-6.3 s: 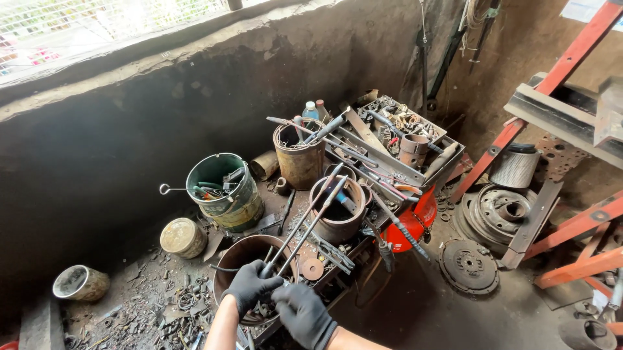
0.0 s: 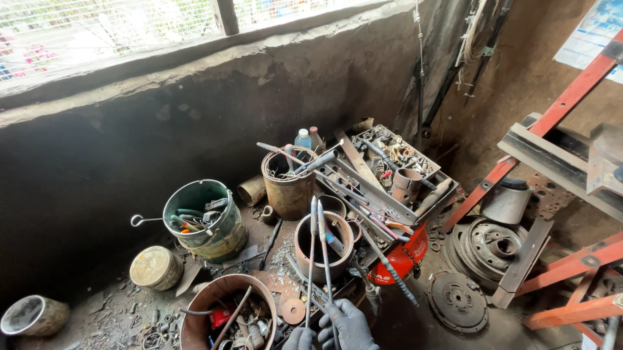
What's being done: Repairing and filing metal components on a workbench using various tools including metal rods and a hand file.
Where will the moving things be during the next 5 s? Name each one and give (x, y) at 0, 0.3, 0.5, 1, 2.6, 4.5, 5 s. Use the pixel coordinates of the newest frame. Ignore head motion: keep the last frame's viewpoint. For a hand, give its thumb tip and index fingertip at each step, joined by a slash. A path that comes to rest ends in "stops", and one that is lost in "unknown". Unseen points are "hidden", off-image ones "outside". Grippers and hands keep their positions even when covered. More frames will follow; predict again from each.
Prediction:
long metal rod with a thick pointed tip: hidden (310, 276) (311, 275) (309, 275) (303, 277) outside (106, 331)

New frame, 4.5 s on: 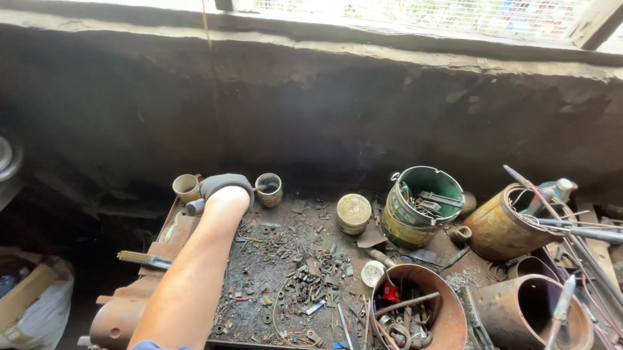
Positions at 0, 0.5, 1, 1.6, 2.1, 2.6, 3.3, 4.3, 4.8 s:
long metal rod with a thick pointed tip: (251, 189) (335, 245) (434, 313) (503, 332) (505, 335) (516, 341) (508, 336) stops
long metal rod with a thick pointed tip: hidden hidden outside outside outside outside outside (529, 349) (521, 347)

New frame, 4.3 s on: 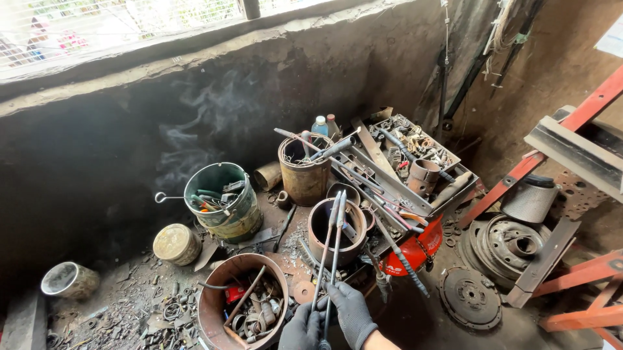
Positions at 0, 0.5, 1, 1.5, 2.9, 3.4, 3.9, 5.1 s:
long metal rod with a thick pointed tip: (322, 262) (318, 263) (303, 254) (306, 246) (307, 243) stops
long metal rod with a thick pointed tip: (335, 262) (329, 265) (311, 259) (313, 255) (313, 252) (313, 249) (312, 250) (308, 253)
left hand: (315, 314)/(320, 305) (309, 311)/(311, 305) (279, 327)/(281, 294) (276, 283)/(279, 281) (273, 283)/(273, 284) (273, 282)/(275, 282) (277, 285)/(275, 279) (274, 310)/(267, 297)
right hand: (328, 285)/(320, 288) (319, 284)/(316, 286) (292, 279)/(290, 281) (287, 270)/(288, 272) (292, 271)/(292, 280) (292, 269)/(292, 278) (293, 272)/(295, 280) (347, 282)/(348, 254)

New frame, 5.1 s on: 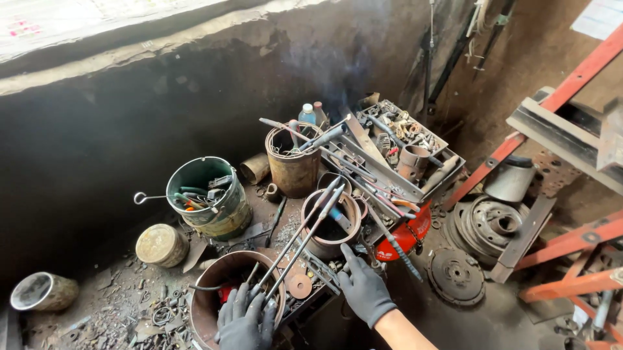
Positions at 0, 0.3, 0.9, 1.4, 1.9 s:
right hand: (344, 272)/(344, 245) (346, 271)/(341, 241) (342, 266)/(341, 241) (344, 266)/(340, 242) (355, 302)/(355, 305)

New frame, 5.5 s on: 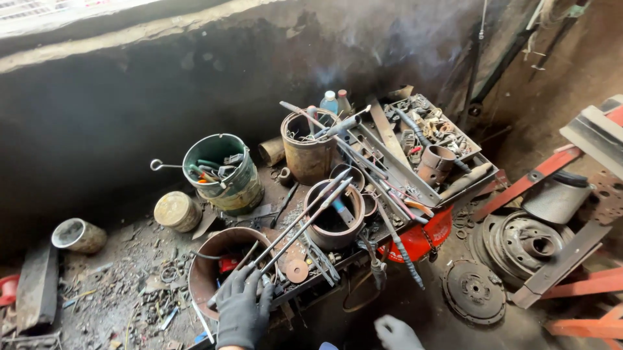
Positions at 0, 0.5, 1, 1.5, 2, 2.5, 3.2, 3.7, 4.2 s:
gray-handled wire brush: (320, 259) (320, 259) (319, 258) (325, 268) (335, 268) (347, 273) (286, 304) outside outside
left hand: (271, 288)/(260, 272) (278, 290)/(259, 274) (278, 292)/(260, 274) (278, 290)/(259, 272) (278, 291)/(258, 272) (279, 291)/(259, 272) outside/(209, 332) outside outside
right hand: (374, 322)/(369, 322) (335, 275)/(332, 259) (328, 270)/(330, 274) (348, 287)/(334, 277) (360, 288)/(351, 290) (360, 291)/(368, 308) (298, 329)/(294, 324) outside outside

